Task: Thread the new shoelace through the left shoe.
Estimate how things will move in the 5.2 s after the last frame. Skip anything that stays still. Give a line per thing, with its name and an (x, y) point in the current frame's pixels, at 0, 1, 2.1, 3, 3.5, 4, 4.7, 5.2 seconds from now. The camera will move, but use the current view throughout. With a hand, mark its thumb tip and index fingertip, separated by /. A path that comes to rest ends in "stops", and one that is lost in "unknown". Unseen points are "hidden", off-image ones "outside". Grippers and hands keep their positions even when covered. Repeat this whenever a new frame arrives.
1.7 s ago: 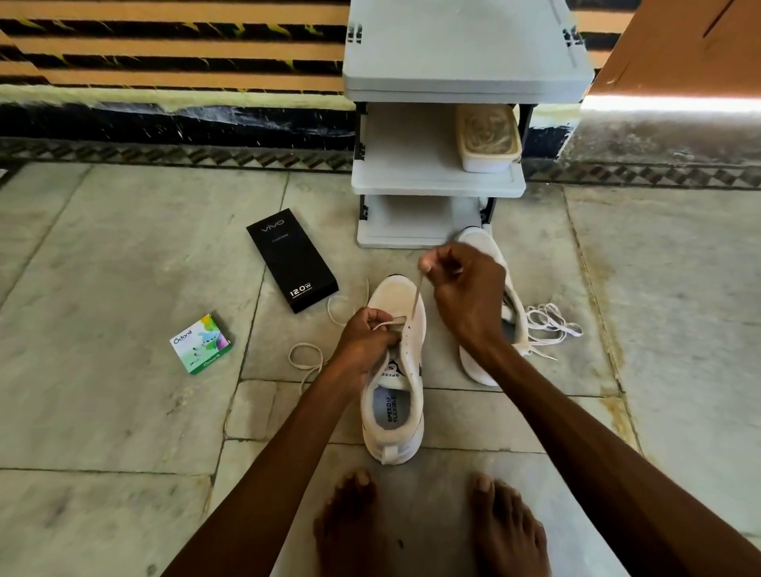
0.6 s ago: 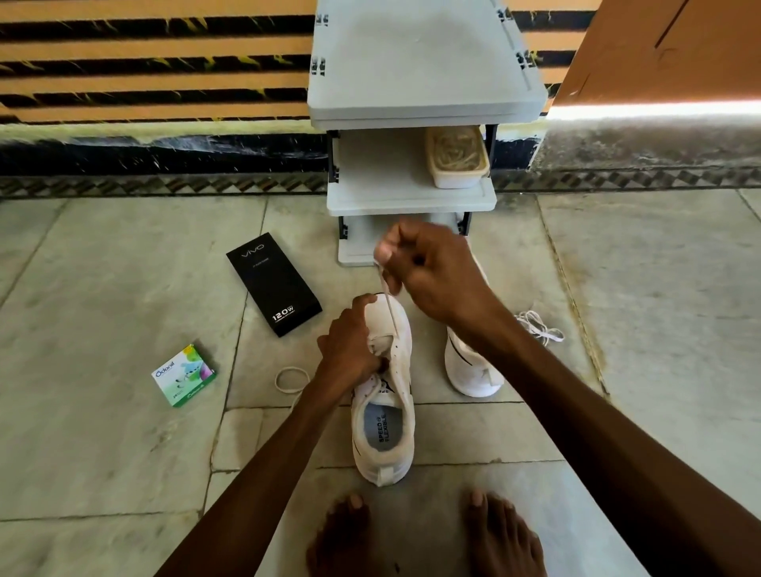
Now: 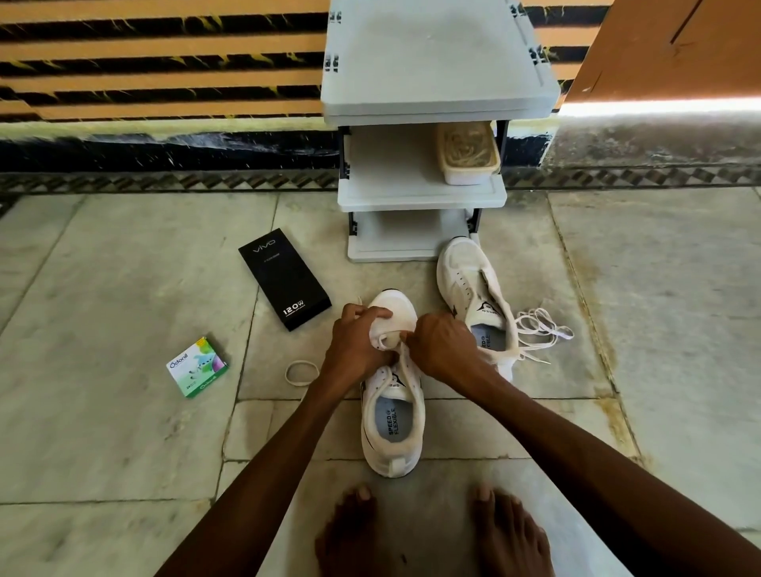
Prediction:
white shoelace: (390, 338) (366, 292) outside outside outside (381, 311) (391, 333) (391, 334)
left hand: (397, 351)/(389, 315) (352, 217)/(378, 229) outside unknown
right hand: (403, 330)/(422, 339) (397, 194)/(402, 195) outside unknown

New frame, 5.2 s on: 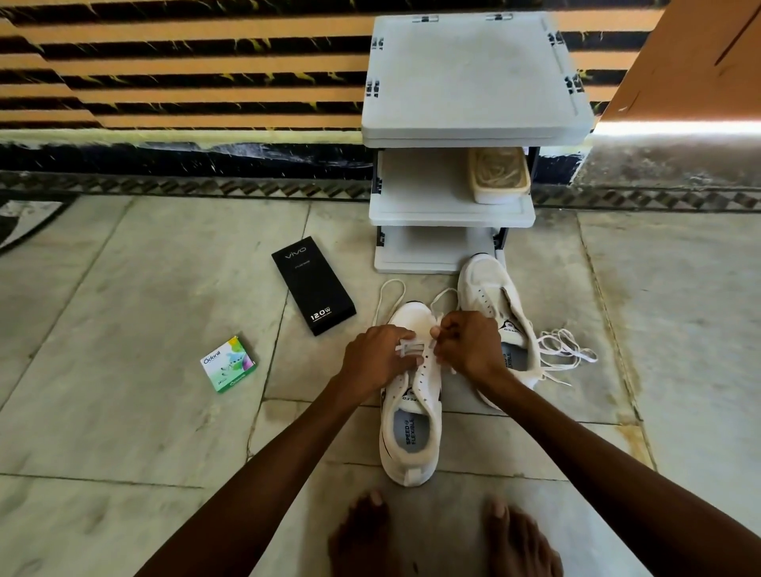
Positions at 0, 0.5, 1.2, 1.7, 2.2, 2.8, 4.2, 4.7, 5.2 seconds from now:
white shoelace: (414, 346) (442, 321) outside hidden hidden hidden (437, 338) stops
left hand: (421, 355)/(410, 325) (408, 283)/(412, 286) unknown
right hand: (438, 340)/(442, 345) (460, 283)/(454, 285) unknown

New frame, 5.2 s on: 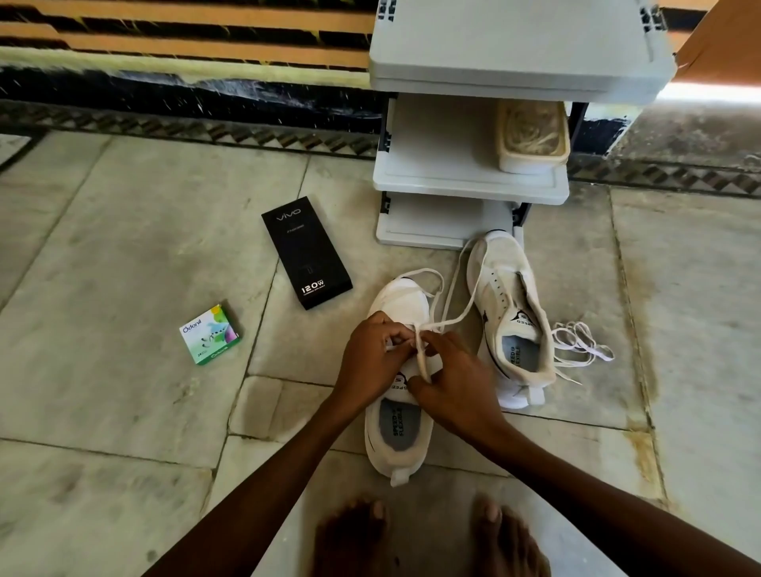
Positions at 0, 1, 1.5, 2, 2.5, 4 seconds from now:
left hand: (418, 338)/(419, 342) (414, 345)/(409, 344) (411, 342)/(409, 332) (411, 343)/(406, 304) (409, 345)/(407, 306) (401, 352)/(386, 300)
right hand: (409, 377)/(418, 333) (414, 334)/(420, 342) (486, 215)/(483, 214) (421, 273)/(418, 304) (418, 357)/(437, 372) (431, 279)/(435, 280)

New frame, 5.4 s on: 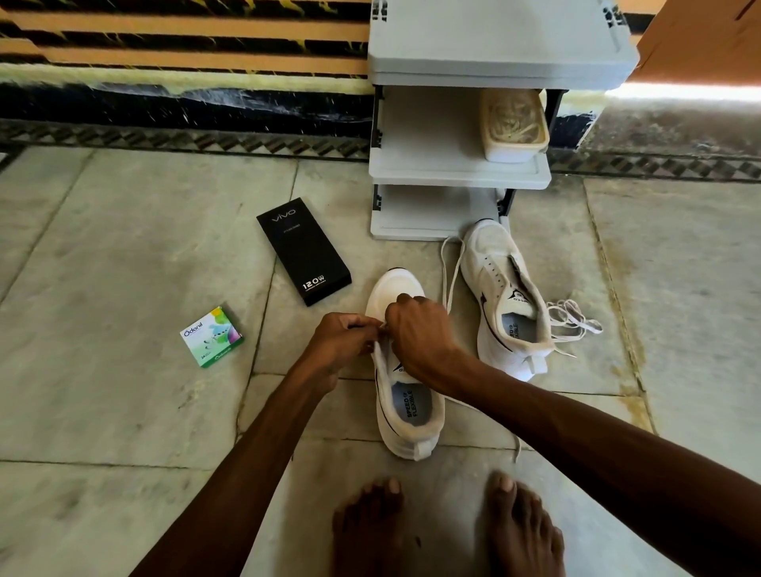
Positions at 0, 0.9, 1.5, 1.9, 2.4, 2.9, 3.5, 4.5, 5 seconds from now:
white shoelace: (447, 297) (440, 292) (413, 319) (407, 316) (390, 299) (409, 321) (403, 316) (383, 322) (406, 316)
left hand: (377, 329)/(385, 326) (382, 323)/(384, 325) (369, 283)/(371, 284) (360, 271)/(368, 264) (371, 231)/(381, 239) (393, 320)/(373, 337) (403, 269)/(411, 292) (361, 292)/(359, 287) (397, 307)/(402, 302)
right hand: (387, 319)/(389, 311) (389, 327)/(393, 304) (388, 349)/(409, 365) (392, 348)/(412, 364) (392, 344)/(410, 358) (390, 344)/(404, 355) (390, 345)/(406, 351) (389, 346)/(412, 362) (407, 345)/(427, 326)

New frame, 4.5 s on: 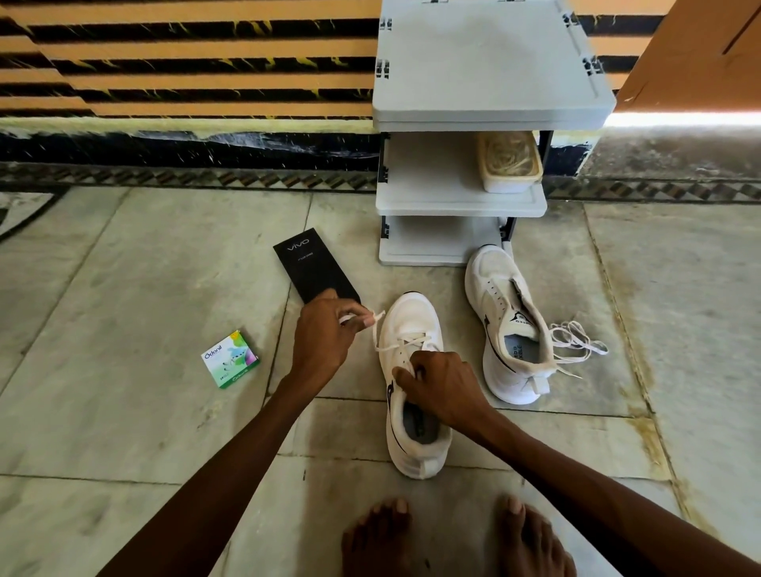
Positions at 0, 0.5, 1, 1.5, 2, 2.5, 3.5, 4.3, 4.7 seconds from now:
white shoelace: (390, 344) (412, 338) (422, 350) (425, 351) (429, 362) (446, 335) (453, 324) (458, 324) (450, 362)
left hand: (369, 315)/(368, 311) (403, 330)/(407, 325) (414, 351)/(418, 352) (426, 347)/(427, 348) (430, 329)/(435, 340) (437, 358)/(415, 319) (432, 367)/(429, 327) (434, 366)/(428, 330) (415, 359)/(412, 328)
right hand: (396, 367)/(417, 382) (413, 366)/(432, 348) (435, 365)/(439, 369) (438, 367)/(438, 359) (443, 357)/(439, 359) (483, 277)/(478, 278) (495, 221)/(491, 228) (496, 210)/(488, 220) (480, 417)/(468, 433)

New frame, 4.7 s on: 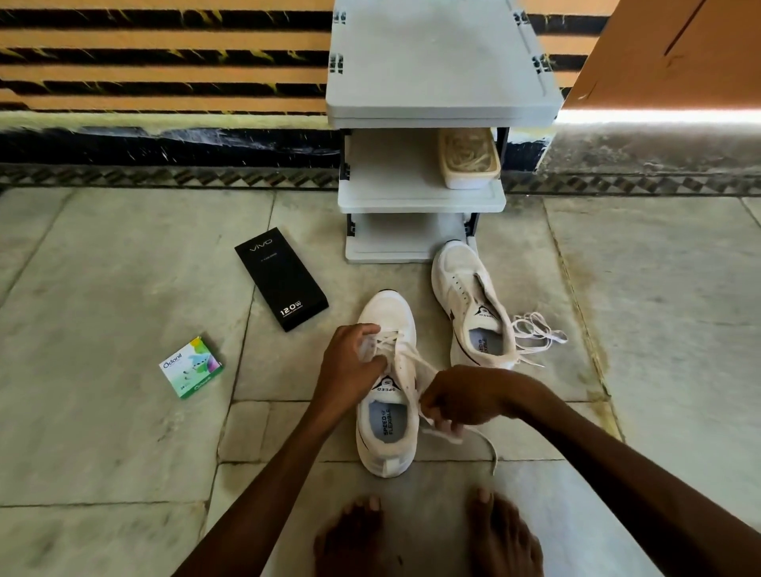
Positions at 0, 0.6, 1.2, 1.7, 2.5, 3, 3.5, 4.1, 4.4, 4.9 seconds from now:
white shoelace: (416, 359) (412, 359) (422, 345) (424, 323) (420, 310) (412, 347) (404, 334) (386, 341) (384, 344) (375, 349)
left hand: (382, 357)/(379, 326) (385, 348)/(383, 327) (409, 319)/(425, 316) (387, 296)/(393, 301) (374, 306)/(385, 328) (403, 313)/(410, 335) (368, 310)/(363, 325) (366, 313)/(368, 315) (391, 367)/(371, 350) (358, 356)/(369, 354)
right hand: (446, 411)/(435, 428) (406, 341)/(410, 327) (422, 290)/(418, 283) (450, 352)/(453, 351) (477, 210)/(460, 206) (406, 325)/(394, 305) (417, 336)/(417, 337) (381, 335)/(383, 331) (390, 347)/(387, 349) (382, 350)/(382, 352)

